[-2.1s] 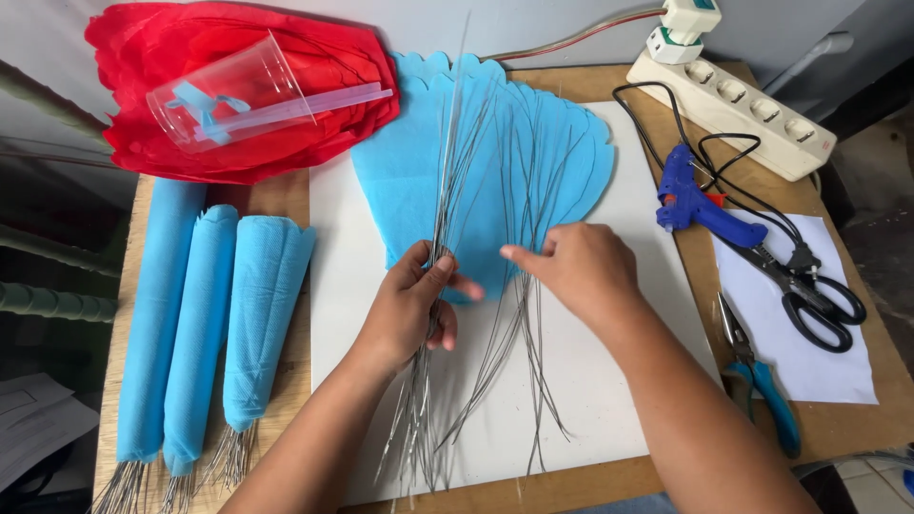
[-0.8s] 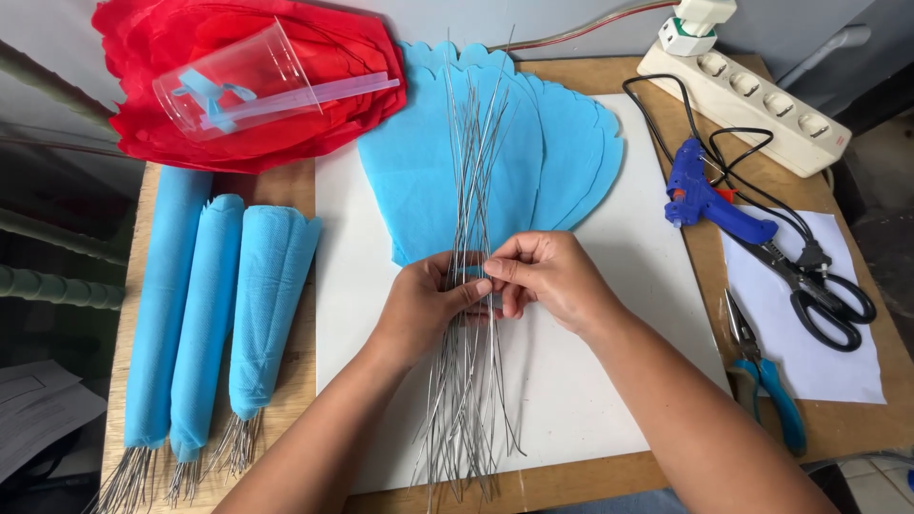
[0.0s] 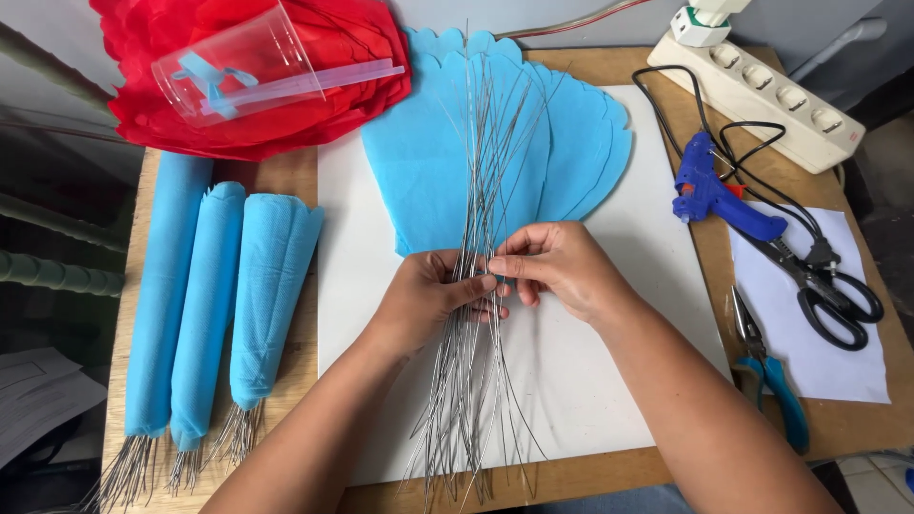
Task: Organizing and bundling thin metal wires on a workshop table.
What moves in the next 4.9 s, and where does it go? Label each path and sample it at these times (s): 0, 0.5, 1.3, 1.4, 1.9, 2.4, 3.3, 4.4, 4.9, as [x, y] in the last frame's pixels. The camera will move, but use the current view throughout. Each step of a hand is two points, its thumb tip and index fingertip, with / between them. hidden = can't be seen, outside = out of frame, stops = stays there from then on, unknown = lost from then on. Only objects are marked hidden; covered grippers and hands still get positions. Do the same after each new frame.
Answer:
right hand: [490, 266]/[495, 261] [514, 257]/[514, 257] [530, 238]/[531, 232] [506, 264]/[504, 259] [566, 229]/[564, 233] [560, 218]/[565, 211] [548, 232]/[549, 239] [508, 262]/[511, 273] [509, 272]/[513, 279]

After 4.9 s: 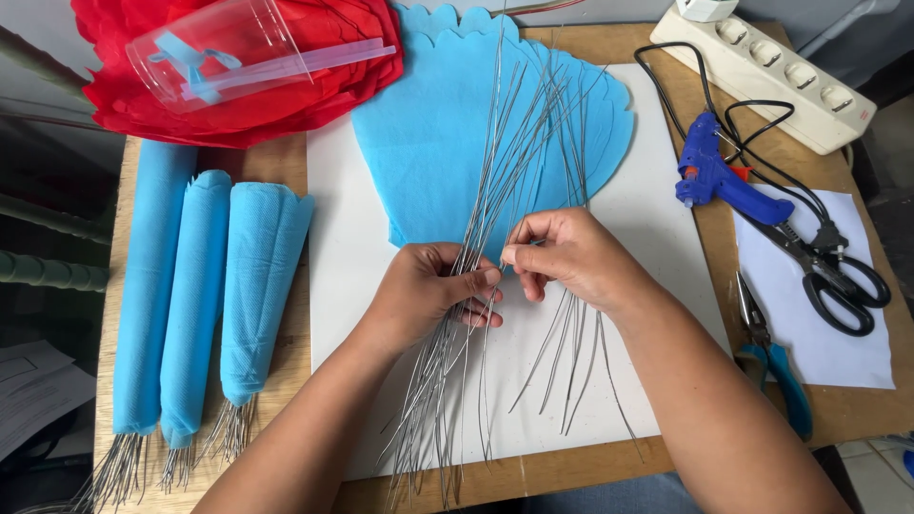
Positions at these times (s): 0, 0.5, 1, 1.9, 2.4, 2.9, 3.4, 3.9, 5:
large bundle of thin metal wires: [464, 268] [457, 265] [471, 273] [472, 269] [457, 271] [459, 272] [446, 264] [459, 270] [462, 274]
left hand: [502, 276]/[497, 280] [493, 273]/[488, 276] [507, 279]/[503, 287] [504, 275]/[502, 289] [490, 264]/[498, 264] [495, 266]/[493, 274] [479, 251]/[477, 259] [494, 263]/[492, 267] [501, 267]/[499, 267]
right hand: [506, 262]/[511, 269] [575, 238]/[581, 246] [495, 245]/[498, 254] [492, 240]/[498, 249] [507, 239]/[514, 252] [505, 251]/[507, 253] [577, 201]/[578, 205] [514, 233]/[509, 228] [503, 247]/[503, 235]

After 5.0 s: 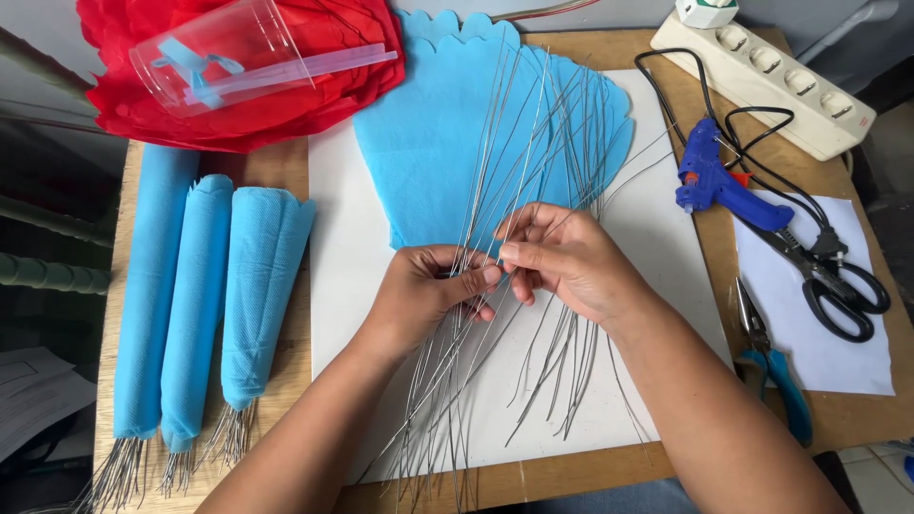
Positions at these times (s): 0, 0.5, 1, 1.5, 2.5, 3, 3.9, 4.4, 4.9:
large bundle of thin metal wires: [463, 278] [463, 278] [464, 277] [475, 277] [576, 249] [556, 262] [563, 276] stops
left hand: [502, 272]/[500, 272] [500, 274]/[495, 269] [503, 277]/[495, 270] [515, 285]/[504, 278] [314, 186]/[344, 173] [511, 282]/[519, 281] [504, 279]/[509, 284] stops
right hand: [504, 252]/[503, 240] [508, 244]/[508, 235] [508, 247]/[508, 242] [491, 245]/[495, 243] [569, 226]/[570, 221] [518, 240]/[521, 245] [518, 242]/[526, 256] [516, 255]/[516, 246] [510, 261]/[511, 257]

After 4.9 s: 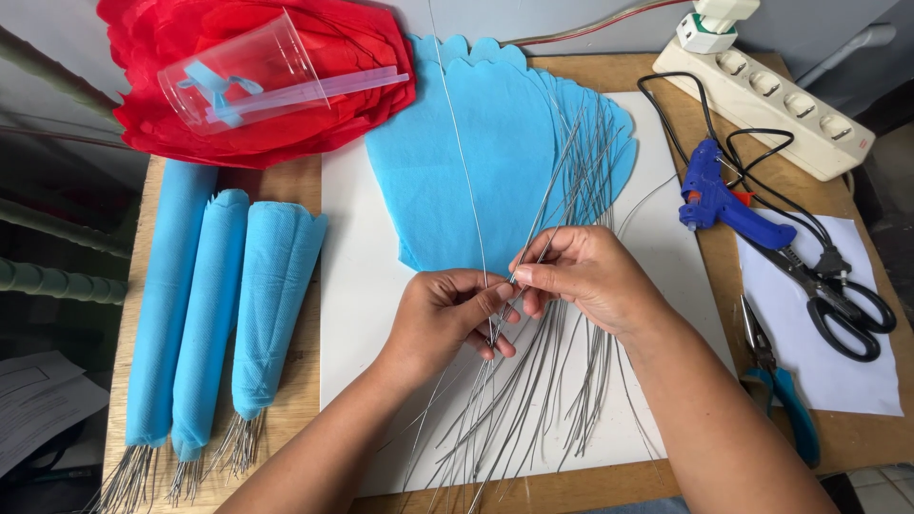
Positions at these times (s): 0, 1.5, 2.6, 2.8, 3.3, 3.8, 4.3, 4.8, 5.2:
single thin metal wire: [483, 264] [466, 265] [442, 263] [439, 261] [439, 262] [487, 325] [543, 512] [425, 429] [477, 386]
left hand: [510, 291]/[519, 299] [484, 265]/[501, 282] [452, 246]/[478, 274] [450, 245]/[476, 272] [444, 246]/[477, 273] [488, 310]/[543, 347] outside outside outside
right hand: [517, 277]/[517, 272] [543, 232]/[532, 240] [557, 389]/[622, 424] [528, 401]/[584, 434] [526, 408]/[573, 335] outside/[538, 504] outside outside outside

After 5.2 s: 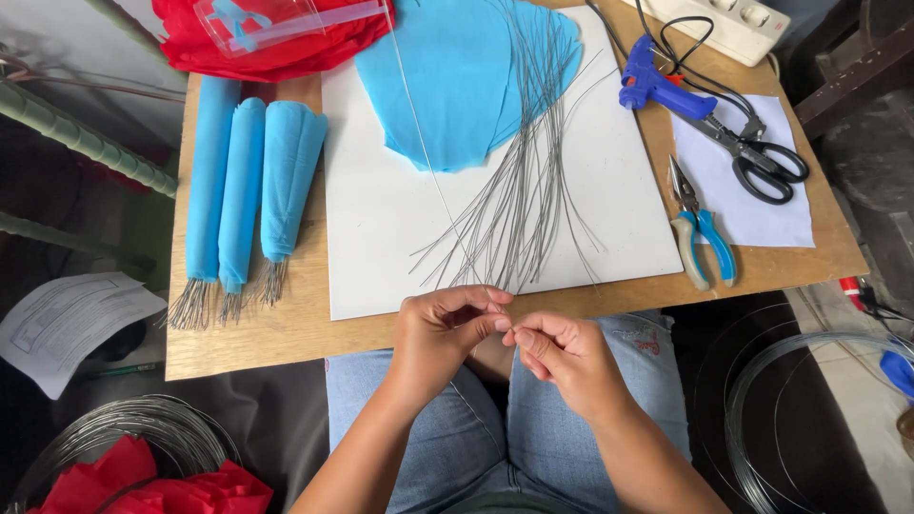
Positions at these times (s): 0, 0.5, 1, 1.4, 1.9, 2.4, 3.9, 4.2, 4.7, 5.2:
single thin metal wire: [436, 186] [410, 186] [412, 184] [426, 188] [400, 194] [391, 187] [422, 194] [422, 195] [387, 189] [398, 184]
left hand: [513, 321]/[504, 310] [508, 312]/[497, 286] [512, 314]/[502, 291] [512, 313]/[502, 288] [505, 304]/[496, 284] [484, 290]/[480, 277] [484, 286]/[489, 275] [483, 287]/[486, 274] [486, 288]/[486, 278] [475, 281]/[475, 272]
right hand: [516, 332]/[505, 340] [517, 331]/[506, 340] [517, 332]/[507, 340] [517, 331]/[503, 339] [515, 333]/[506, 329] [512, 342]/[504, 345] [512, 328]/[505, 317] [512, 326]/[512, 321] [504, 325]/[503, 328] [504, 349]/[502, 343]

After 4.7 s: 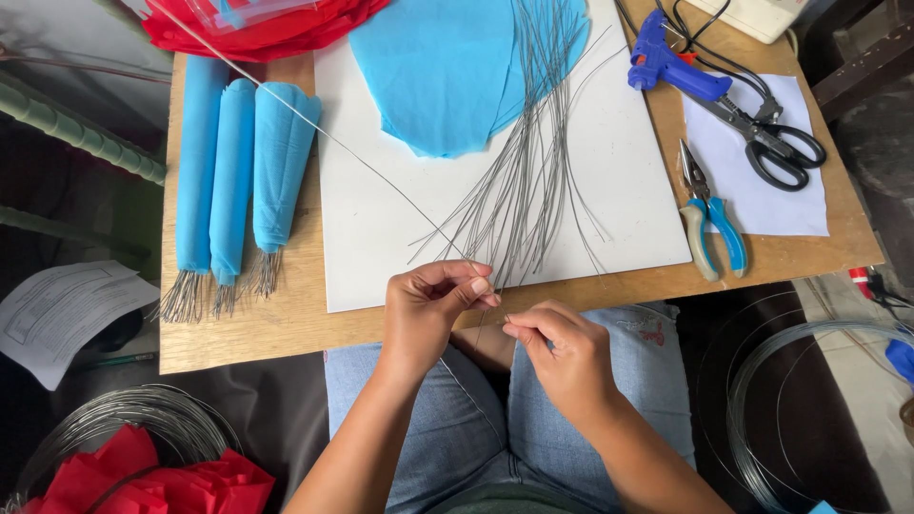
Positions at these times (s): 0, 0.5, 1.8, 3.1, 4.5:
single thin metal wire: [383, 177] [395, 172] [382, 188] [432, 171] [464, 146]
left hand: [488, 281]/[488, 271] [475, 273]/[476, 264] [453, 259]/[454, 235] [495, 256]/[497, 249] [523, 257]/[519, 256]
right hand: [506, 319]/[504, 323] [506, 343]/[504, 338] [542, 392]/[538, 387] [542, 339]/[534, 328] [551, 333]/[536, 321]

